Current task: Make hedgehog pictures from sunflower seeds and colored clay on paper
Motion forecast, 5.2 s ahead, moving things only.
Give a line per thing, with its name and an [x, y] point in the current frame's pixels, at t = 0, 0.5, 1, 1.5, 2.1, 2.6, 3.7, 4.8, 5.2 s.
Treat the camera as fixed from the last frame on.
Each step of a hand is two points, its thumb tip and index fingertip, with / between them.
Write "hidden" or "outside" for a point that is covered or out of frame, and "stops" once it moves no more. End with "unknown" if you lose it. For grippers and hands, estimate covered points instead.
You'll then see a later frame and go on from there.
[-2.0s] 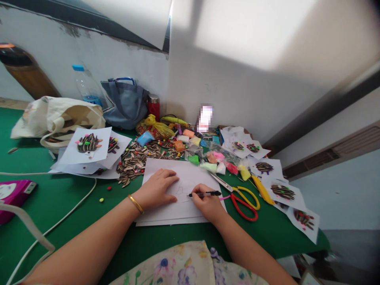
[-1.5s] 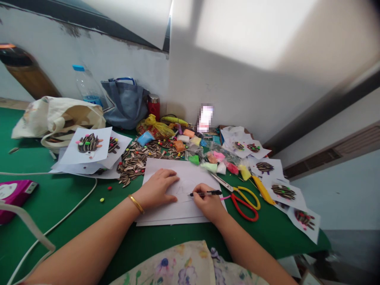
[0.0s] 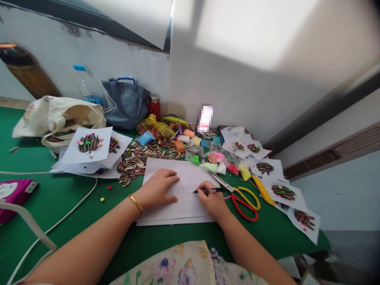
black pen: [210, 191] [209, 191] [211, 189] [212, 188] [199, 193] [199, 193] [205, 186] [197, 194] [205, 188]
right hand: [200, 191]/[198, 193] [200, 191]/[199, 193] [201, 190]/[200, 192] [202, 188]/[200, 188] [190, 191]/[186, 190] [190, 191]/[186, 190] [196, 183]/[193, 181] [188, 192]/[184, 194] [196, 184]/[193, 185]

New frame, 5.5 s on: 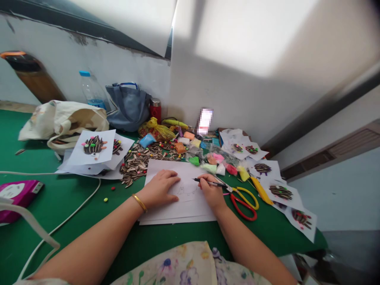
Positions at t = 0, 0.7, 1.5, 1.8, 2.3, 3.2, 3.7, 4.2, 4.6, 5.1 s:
black pen: [210, 183] [208, 184] [208, 184] [207, 184] [207, 185] [208, 186] [206, 187] [206, 185] [210, 182] [202, 185]
right hand: [201, 179]/[199, 179] [200, 180]/[197, 180] [201, 180]/[197, 181] [201, 180]/[197, 180] [200, 180]/[197, 181] [199, 182]/[195, 182] [197, 182]/[194, 183] [198, 180]/[195, 180] [199, 179]/[196, 176] [192, 183]/[190, 184]

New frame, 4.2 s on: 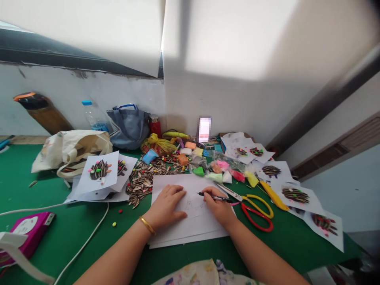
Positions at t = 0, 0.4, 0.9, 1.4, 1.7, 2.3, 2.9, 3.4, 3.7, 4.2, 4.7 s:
black pen: [214, 197] [217, 195] [209, 198] [206, 200] [206, 200] [207, 198] [208, 198] [208, 198] [207, 198] [210, 199] [208, 202]
right hand: [205, 193]/[201, 193] [205, 193]/[202, 190] [199, 197]/[197, 198] [197, 199]/[195, 201] [197, 199]/[195, 201] [198, 198]/[196, 200] [199, 197]/[197, 198] [199, 197]/[197, 198] [198, 197]/[196, 198] [200, 197]/[198, 200] [198, 200]/[197, 202]

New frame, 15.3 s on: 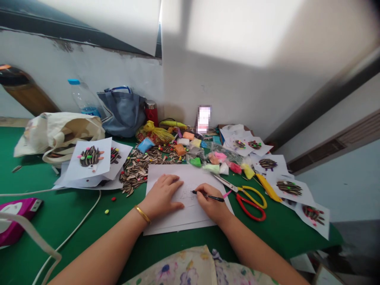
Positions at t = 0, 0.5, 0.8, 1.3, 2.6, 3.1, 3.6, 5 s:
right hand: [199, 193]/[196, 193] [202, 191]/[198, 191] [201, 191]/[197, 191] [202, 191]/[199, 191] [203, 187]/[199, 186] [203, 188]/[199, 187] [203, 187]/[199, 186] [205, 187]/[201, 187]

